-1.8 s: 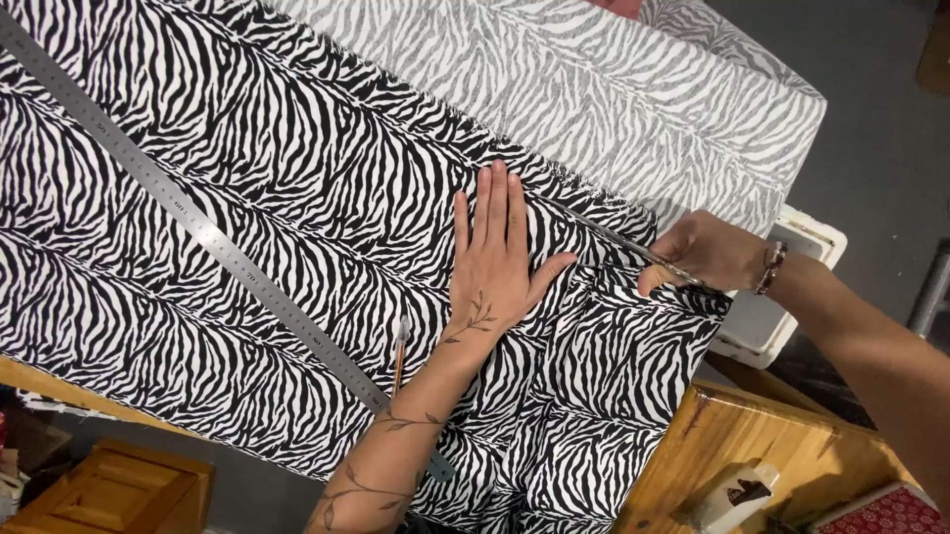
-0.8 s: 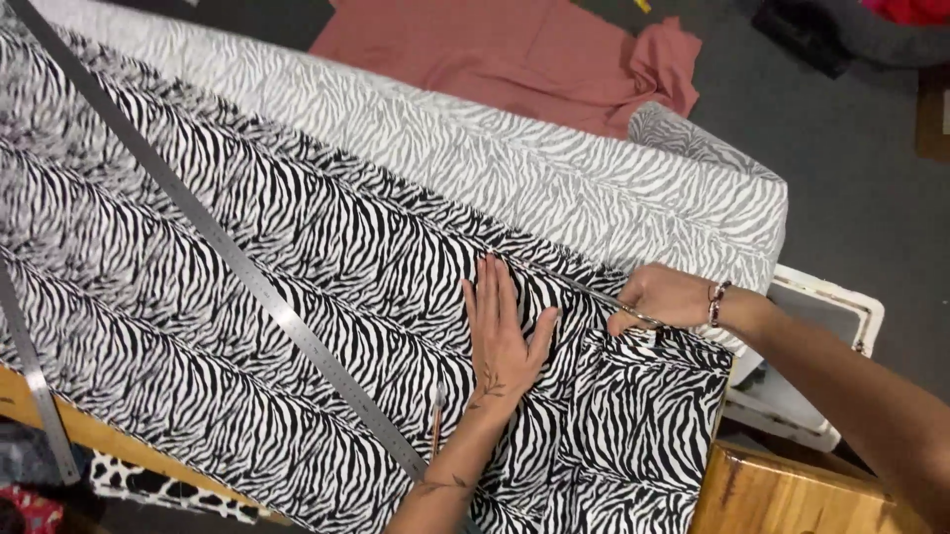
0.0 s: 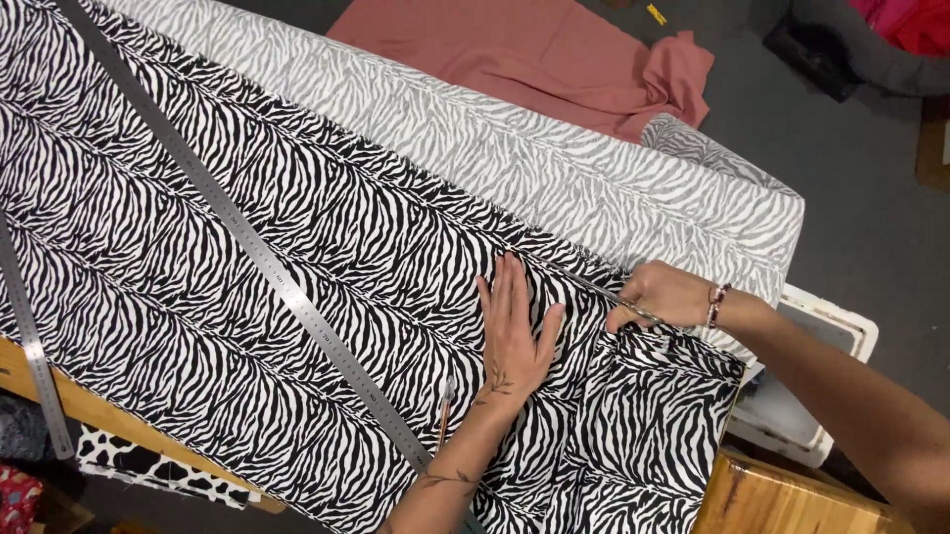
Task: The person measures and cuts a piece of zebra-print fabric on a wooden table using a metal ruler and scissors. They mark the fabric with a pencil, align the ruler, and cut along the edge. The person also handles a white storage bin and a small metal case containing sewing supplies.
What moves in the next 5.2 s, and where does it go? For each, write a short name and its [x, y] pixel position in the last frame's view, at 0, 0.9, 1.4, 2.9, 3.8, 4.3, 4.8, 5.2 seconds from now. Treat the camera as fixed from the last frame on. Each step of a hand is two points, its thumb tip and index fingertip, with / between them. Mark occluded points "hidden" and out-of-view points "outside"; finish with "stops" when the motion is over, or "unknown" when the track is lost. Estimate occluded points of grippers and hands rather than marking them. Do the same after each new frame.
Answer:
metal scissors: [617, 303] [602, 290] [588, 283] [533, 254] [508, 241] [489, 229] [479, 225] [472, 220]
left hand: [559, 305]/[519, 260] [494, 275]/[456, 234] [496, 275]/[457, 234] [494, 276]/[448, 232] [491, 279]/[442, 233] [395, 222]/[355, 189] stops
right hand: [600, 323]/[640, 328] [588, 315]/[627, 320] [568, 307]/[613, 311] [510, 270]/[558, 276] [485, 258]/[533, 265] [470, 249]/[521, 257] [462, 242]/[510, 252] [455, 242]/[505, 249]

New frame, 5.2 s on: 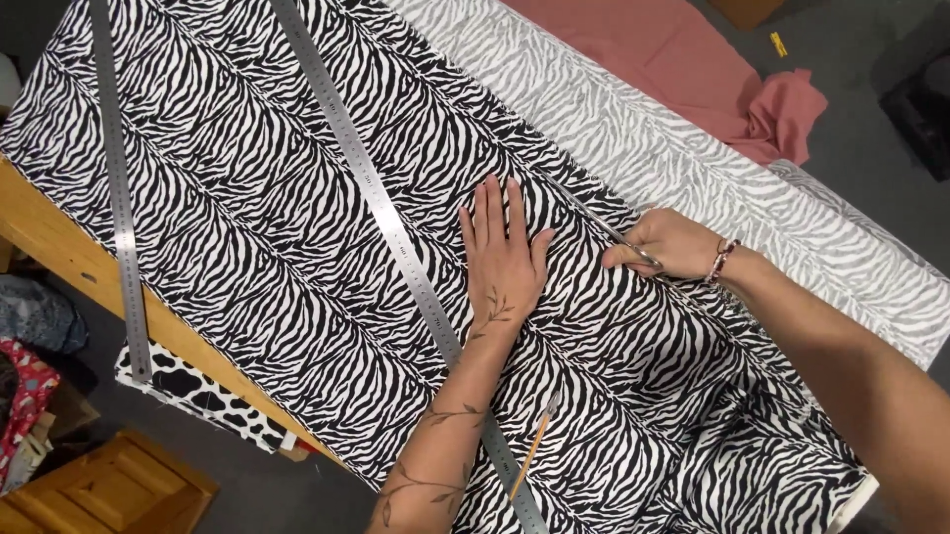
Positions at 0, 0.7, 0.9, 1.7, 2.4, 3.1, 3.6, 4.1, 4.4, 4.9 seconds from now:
metal scissors: [616, 237] [600, 224] [590, 216] [573, 200] [565, 194] [554, 183] [552, 185] [543, 173] [532, 167] [523, 157]
left hand: [553, 227]/[513, 178] [553, 227]/[513, 177] [553, 227]/[513, 177] [487, 163]/[456, 117] [489, 162]/[454, 114] [489, 160]/[449, 110] [465, 129]/[434, 93] [464, 126]/[431, 92] stops
right hand: [593, 256]/[644, 275] [578, 245]/[632, 262] [569, 230]/[619, 254] [551, 216]/[602, 237] [538, 208]/[590, 225] [533, 201]/[576, 211] [531, 203]/[575, 214] [518, 193]/[560, 204] [508, 198]/[548, 202] [502, 177]/[540, 188]

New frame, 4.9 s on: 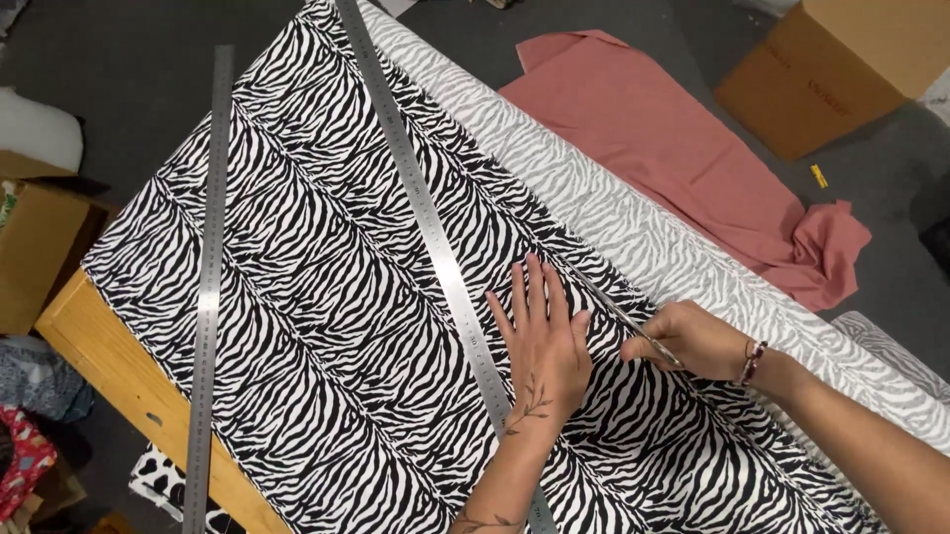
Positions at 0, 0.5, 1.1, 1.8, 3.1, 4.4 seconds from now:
metal scissors: [638, 332] [620, 313] [609, 299] [596, 289] [562, 258] [534, 231]
left hand: [587, 308]/[552, 268] [590, 309]/[554, 267] [583, 306]/[552, 266] [505, 241]/[478, 205] stops
right hand: [615, 350]/[657, 368] [591, 331]/[640, 349] [581, 315]/[630, 334] [571, 305]/[614, 325] [536, 269]/[587, 295] [505, 241]/[553, 265]

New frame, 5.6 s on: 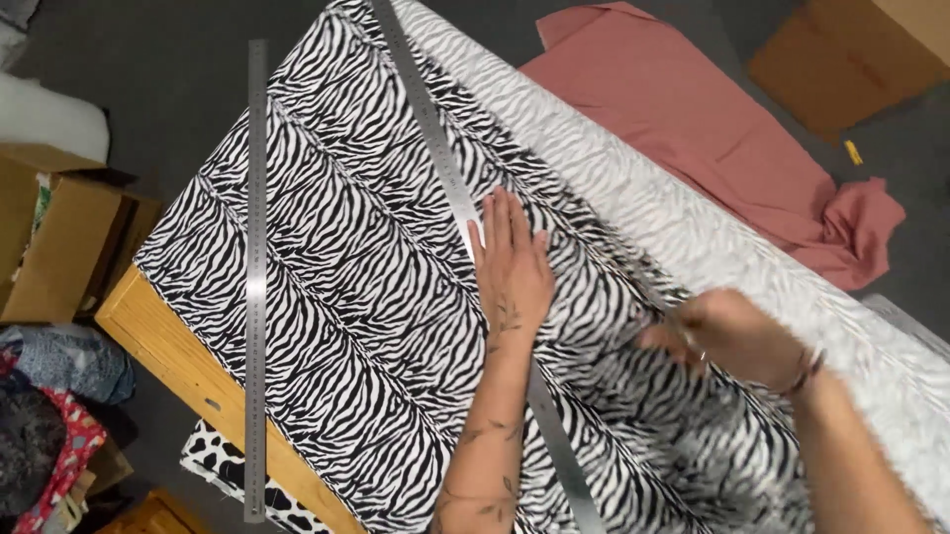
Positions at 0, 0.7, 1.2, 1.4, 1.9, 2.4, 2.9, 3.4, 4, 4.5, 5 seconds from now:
zebra-print fabric: [460, 311] [460, 311] [460, 311] [460, 311] [460, 311] [460, 311] [460, 311] [460, 311] outside outside outside
metal scissors: [668, 319] outside outside outside outside outside [551, 517] stops
long metal ruler: [475, 245] [569, 413] [607, 519] [601, 520] [536, 423] [470, 342] [421, 312] [415, 307] [413, 293] stops
orange pencil: hidden outside outside outside outside outside outside [621, 530] [480, 386] stops
left hand: [540, 232]/[513, 194] outside/[658, 522] outside outside outside outside/[499, 509] outside/[456, 482] outside/[460, 530] outside outside outside
right hand: [679, 342]/[683, 360] outside outside outside outside outside outside outside outside outside outside

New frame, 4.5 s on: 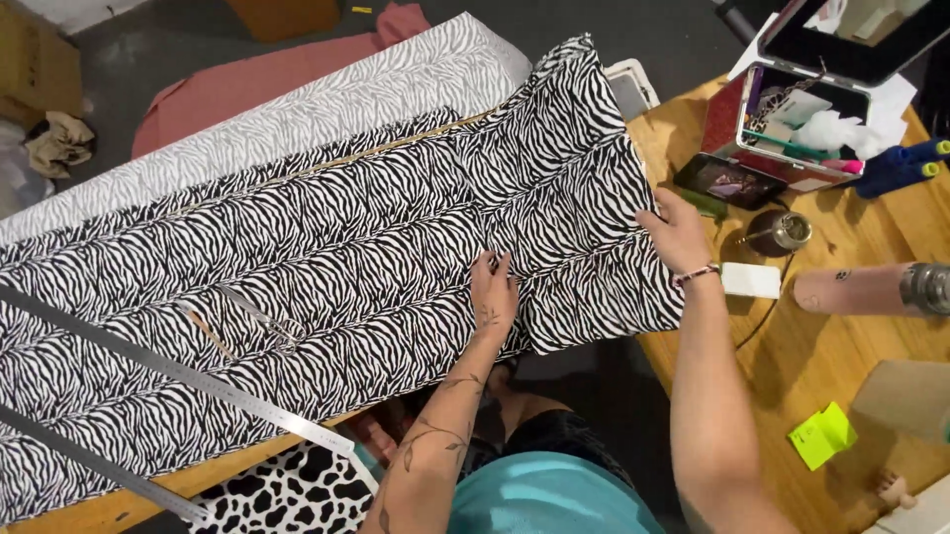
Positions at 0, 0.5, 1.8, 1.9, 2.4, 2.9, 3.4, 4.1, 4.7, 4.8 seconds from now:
zebra-print fabric: [341, 260] [235, 293] [246, 293] [227, 300] [152, 313] [177, 307] [155, 308] [214, 298] [203, 299] [194, 298]
long metal ruler: [156, 363] [156, 363] [156, 363] [156, 363] [156, 363] [101, 335] [109, 329] [172, 306] [155, 305] [152, 303]
left hand: [511, 275]/[507, 254] [272, 267]/[353, 263] [257, 352]/[223, 333] [236, 360]/[202, 347] [172, 344]/[155, 343] [190, 345]/[168, 339] [212, 337]/[172, 315] [291, 308]/[243, 286] [261, 326]/[222, 298] [238, 348]/[211, 326]
right hand: [634, 214]/[634, 193] [331, 317]/[339, 268] [428, 266]/[455, 254] [362, 285]/[392, 268] [161, 357]/[196, 332] [298, 330]/[328, 317] [343, 308]/[368, 300] [418, 268]/[441, 256] [414, 262]/[436, 240] [378, 273]/[387, 253]

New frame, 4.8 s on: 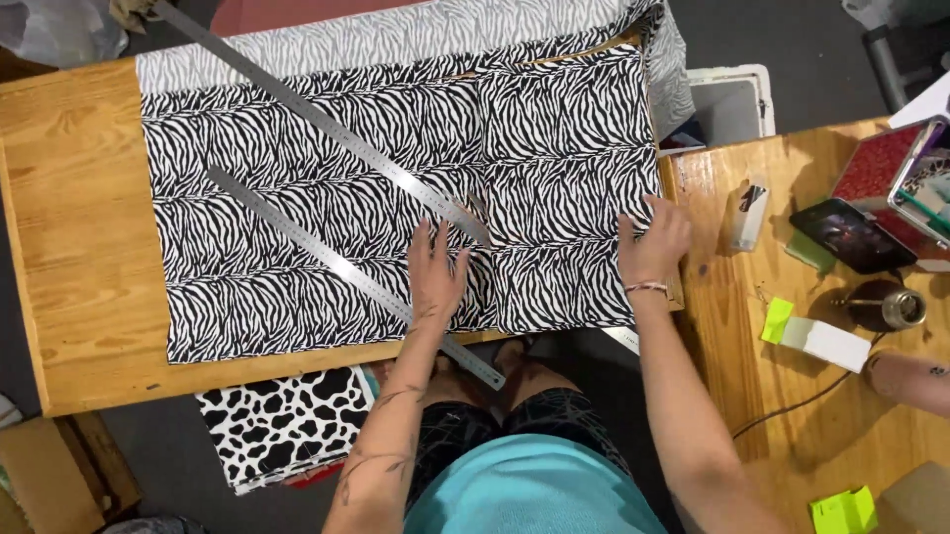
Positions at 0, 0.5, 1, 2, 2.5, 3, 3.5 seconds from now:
long metal ruler: [404, 179] [399, 180] [403, 180] [411, 189] [427, 186] [443, 177] [427, 177]
short metal ruler: [356, 277] [342, 280] [338, 279] [329, 268] [251, 252] [214, 238] [210, 232]
left hand: [469, 248]/[445, 219] [439, 309]/[427, 264] [411, 300]/[402, 261] [382, 293]/[313, 243] [285, 292]/[248, 219] [331, 249]/[300, 220] [242, 283]/[205, 260]
right hand: [618, 215]/[644, 197] [468, 229]/[467, 194] [435, 198]/[442, 197] [435, 209]/[438, 179] [442, 212]/[444, 190] [458, 198]/[459, 188] [236, 215]/[223, 187]

